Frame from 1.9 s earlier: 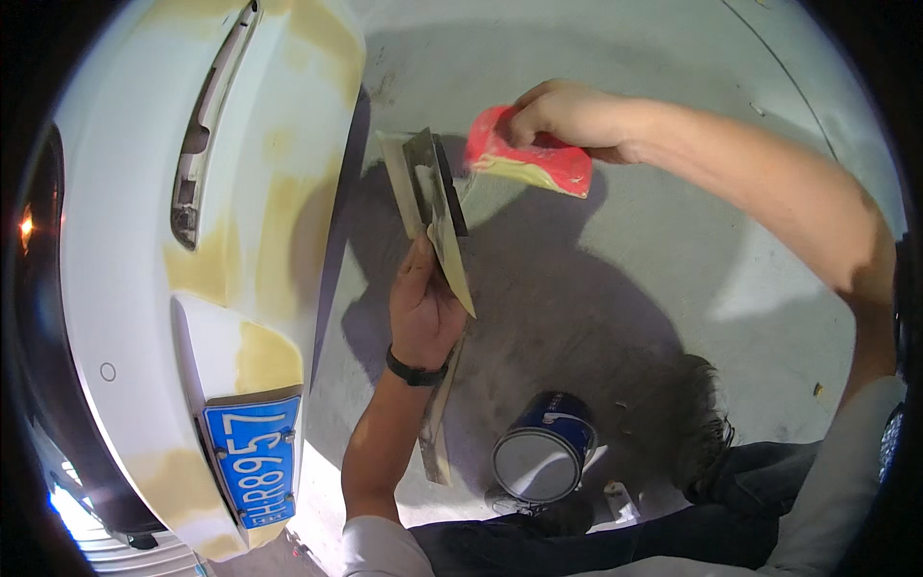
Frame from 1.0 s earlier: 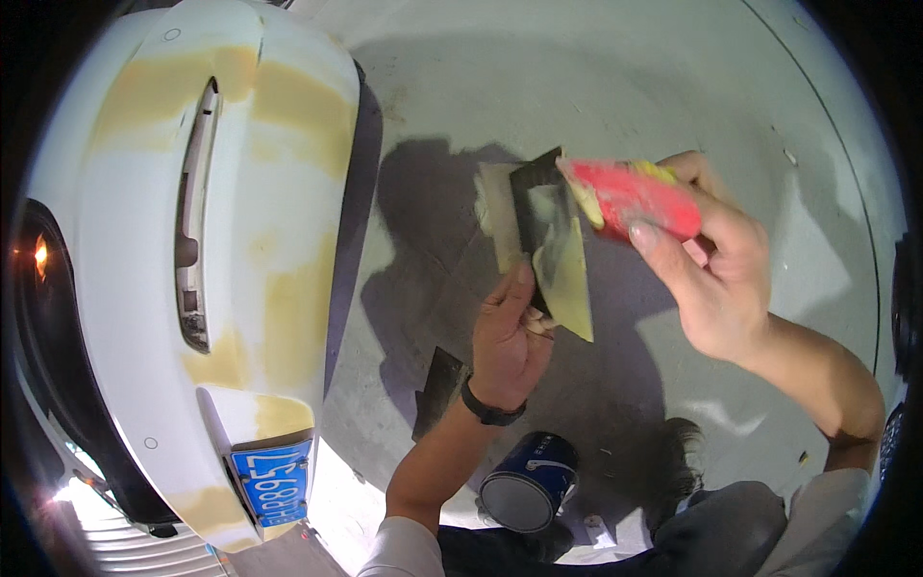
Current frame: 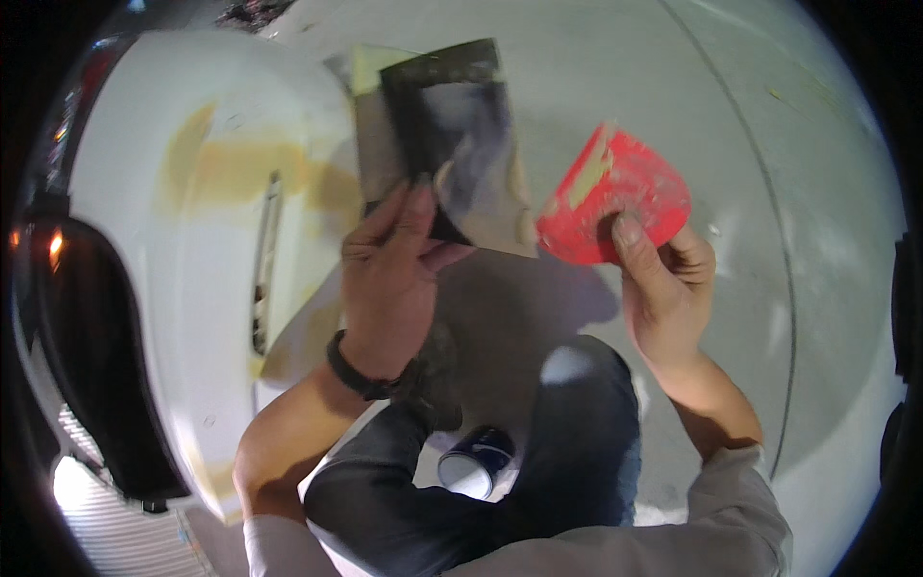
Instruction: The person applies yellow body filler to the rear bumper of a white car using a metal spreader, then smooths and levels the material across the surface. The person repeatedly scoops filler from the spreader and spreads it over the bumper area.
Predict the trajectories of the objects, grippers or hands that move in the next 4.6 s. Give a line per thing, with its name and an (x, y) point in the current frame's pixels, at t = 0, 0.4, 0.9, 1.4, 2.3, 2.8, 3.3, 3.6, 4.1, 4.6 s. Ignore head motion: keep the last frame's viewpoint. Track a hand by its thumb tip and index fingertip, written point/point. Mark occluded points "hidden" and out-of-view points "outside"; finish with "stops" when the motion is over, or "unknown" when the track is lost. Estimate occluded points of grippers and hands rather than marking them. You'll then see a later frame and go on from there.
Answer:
red plastic spreader: (613, 199) (643, 193) (658, 194) (588, 197) (404, 206) (376, 215) (374, 187) (378, 217) (375, 184) (387, 143)
dark steel scraper blade: (459, 149) (554, 102) (579, 182) (522, 204) (466, 297) (465, 290) (463, 334) (469, 292) (473, 285) (468, 308)
filler-coated metal spreader: (374, 123) (484, 77) (528, 150) (480, 169) (438, 283) (442, 276) (445, 277) (446, 277) (445, 284) (444, 290)
left hand: (410, 198)/(442, 182) (516, 140)/(536, 125) (540, 198)/(559, 191) (493, 216)/(499, 207) (445, 292)/(458, 298) (448, 316)/(454, 318) (443, 317)/(454, 320) (450, 315)/(459, 319) stops
right hand: (609, 258)/(596, 237) (634, 233)/(635, 215) (679, 212)/(663, 187) (600, 216)/(591, 198) (411, 214)/(406, 205) (385, 212)/(377, 202) (383, 197)/(381, 182) (386, 221)/(378, 205) (387, 196)/(383, 177) (394, 151)/(387, 145)

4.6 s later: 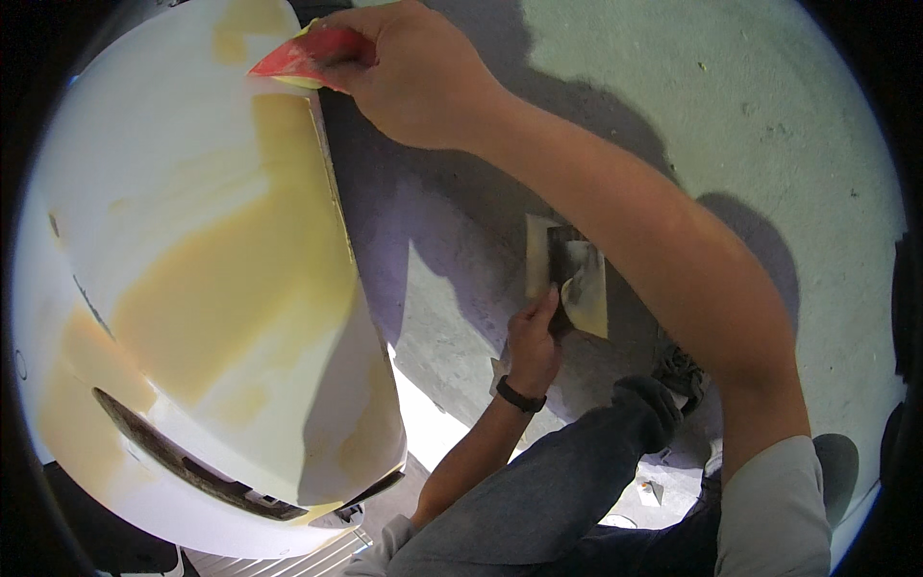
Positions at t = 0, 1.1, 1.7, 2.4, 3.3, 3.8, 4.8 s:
red plastic spreader: (310, 58) (285, 56) (315, 318) (305, 36) (365, 339) (326, 27) (357, 328)
right hand: (334, 67)/(319, 59) (318, 66)/(296, 56) (356, 307)/(329, 287) (328, 37)/(302, 28) (383, 346)/(363, 343) (336, 23)/(321, 19) (366, 331)/(348, 321)

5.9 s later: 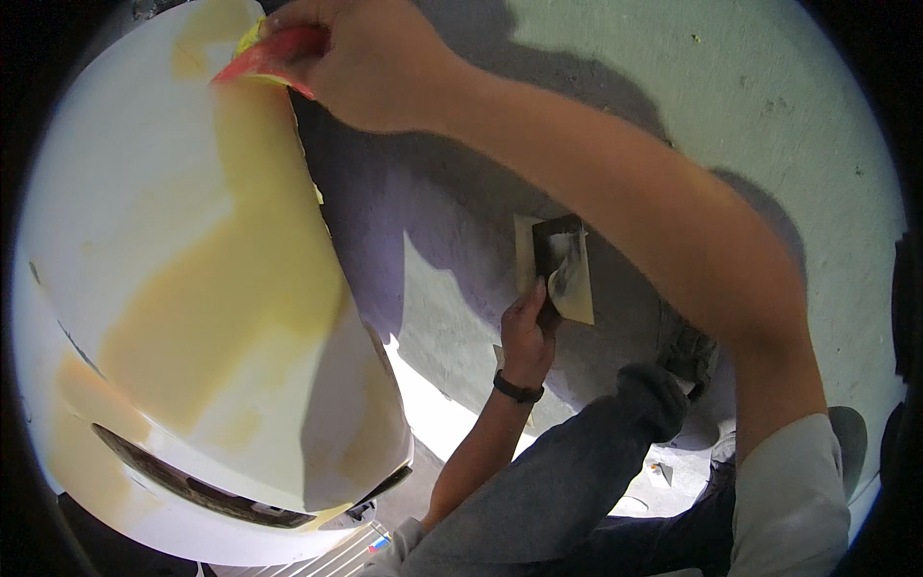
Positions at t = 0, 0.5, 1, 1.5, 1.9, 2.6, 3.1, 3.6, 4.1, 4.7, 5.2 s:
red plastic spreader: (271, 59) (316, 269) (390, 326) (317, 53) (334, 110) (382, 290) (404, 291) (393, 315) (391, 317) (417, 281) (374, 317)
dark steel scraper blade: (564, 268) (565, 261) (567, 264) (562, 298) (568, 318) (570, 271) (581, 290) (578, 294) (580, 294) (581, 286) (581, 286)
filler-coated metal spreader: (525, 252) (527, 251) (530, 253) (523, 270) (526, 291) (533, 262) (541, 276) (540, 285) (543, 285) stops
left hand: (533, 286)/(551, 282) (547, 299)/(552, 291) (547, 305)/(557, 291) (530, 298)/(543, 288) (533, 303)/(547, 299) (556, 323)/(548, 294) (551, 307)/(563, 302) (552, 316)/(567, 315) (554, 321)/(565, 320) (564, 329)/(563, 310) (562, 328)/(564, 307)
right hand: (282, 60)/(274, 49) (343, 267)/(326, 263) (400, 307)/(380, 289) (322, 70)/(318, 41) (330, 132)/(328, 97) (391, 296)/(363, 284) (401, 308)/(390, 278) (390, 316)/(383, 298) (396, 317)/(387, 300) (421, 300)/(413, 279) (388, 323)/(375, 313)

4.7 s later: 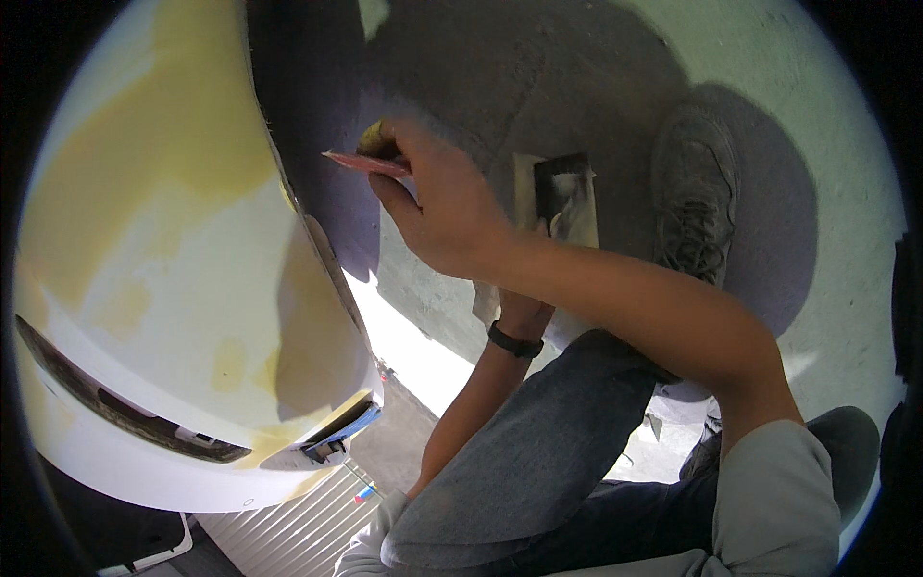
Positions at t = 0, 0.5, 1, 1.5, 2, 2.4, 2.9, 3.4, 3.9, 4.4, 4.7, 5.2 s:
red plastic spreader: (366, 164) (310, 199) (301, 180) (308, 180) (331, 152) (364, 165) hidden hidden hidden hidden hidden hidden
dark steel scraper blade: (567, 202) (567, 204) (567, 199) (567, 198) (563, 192) (566, 187) (542, 56) hidden hidden hidden hidden hidden
filler-coated metal spreader: (525, 190) (526, 194) (526, 188) (524, 187) (523, 181) (525, 176) (458, 33) hidden hidden hidden hidden hidden
left hand: (546, 248)/(546, 228) (544, 248)/(548, 227) (547, 251)/(549, 234) (554, 252)/(551, 232) (541, 251)/(544, 233) (548, 243)/(549, 226) (487, 115)/(521, 77) unknown
right hand: (371, 187)/(361, 161) (328, 209)/(309, 191) (325, 191)/(305, 171) (327, 196)/(308, 180) (327, 173)/(314, 148) (353, 185)/(341, 156) unknown

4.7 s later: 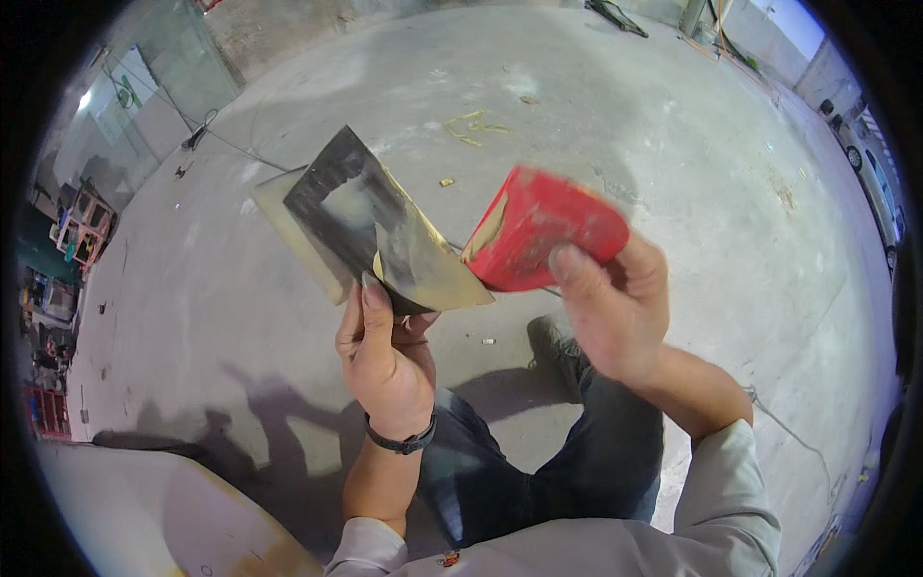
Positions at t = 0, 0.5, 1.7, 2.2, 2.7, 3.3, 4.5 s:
red plastic spreader: (542, 231) (514, 255) (529, 198) (476, 272) (403, 204) (344, 244) (435, 262)
dark steel scraper blade: (378, 226) (365, 195) (263, 295) (240, 322) (340, 385) (224, 294) (274, 424)
filler-coated metal spreader: (296, 234) (281, 205) (202, 316) (183, 339) (261, 339) (184, 333) (219, 409)
left hand: (360, 290)/(381, 260) (357, 257)/(374, 230) (257, 357)/(271, 326) (246, 388)/(258, 349) (295, 426)/(315, 400) (234, 335)/(231, 312) (302, 469)/(298, 451)
right hand: (546, 269)/(536, 241) (521, 259)/(512, 233) (529, 287)/(496, 217) (432, 365)/(404, 332) (342, 241)/(301, 172) (308, 267)/(286, 259) (229, 376)/(231, 395)

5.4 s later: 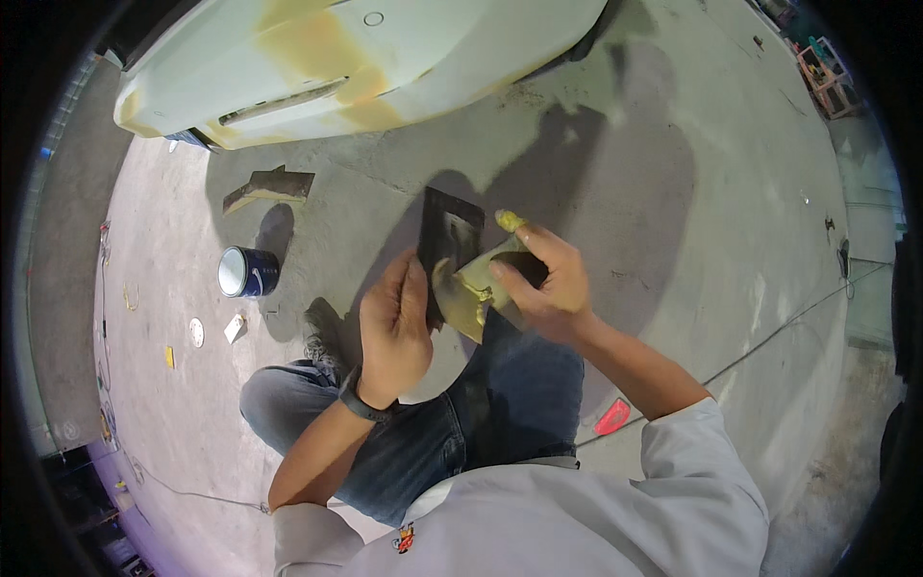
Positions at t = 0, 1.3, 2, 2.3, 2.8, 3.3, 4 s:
dark steel scraper blade: (453, 260) (486, 229) (478, 234) (446, 246) (484, 230) (485, 203) (497, 247)
filler-coated metal spreader: (499, 281) (532, 265) (593, 206) (509, 286) (529, 258) (549, 171) hidden
left hand: (420, 268)/(435, 249) (448, 233)/(463, 218) (426, 247)/(444, 221) (410, 251)/(416, 236) (437, 242)/(473, 224) (442, 205)/(473, 199) (480, 233)/(497, 239)
right hand: (500, 273)/(506, 236) (542, 307)/(540, 296) (587, 205)/(582, 174) (521, 273)/(507, 228) (508, 312)/(517, 313) (552, 172)/(555, 154) (451, 126)/(435, 110)

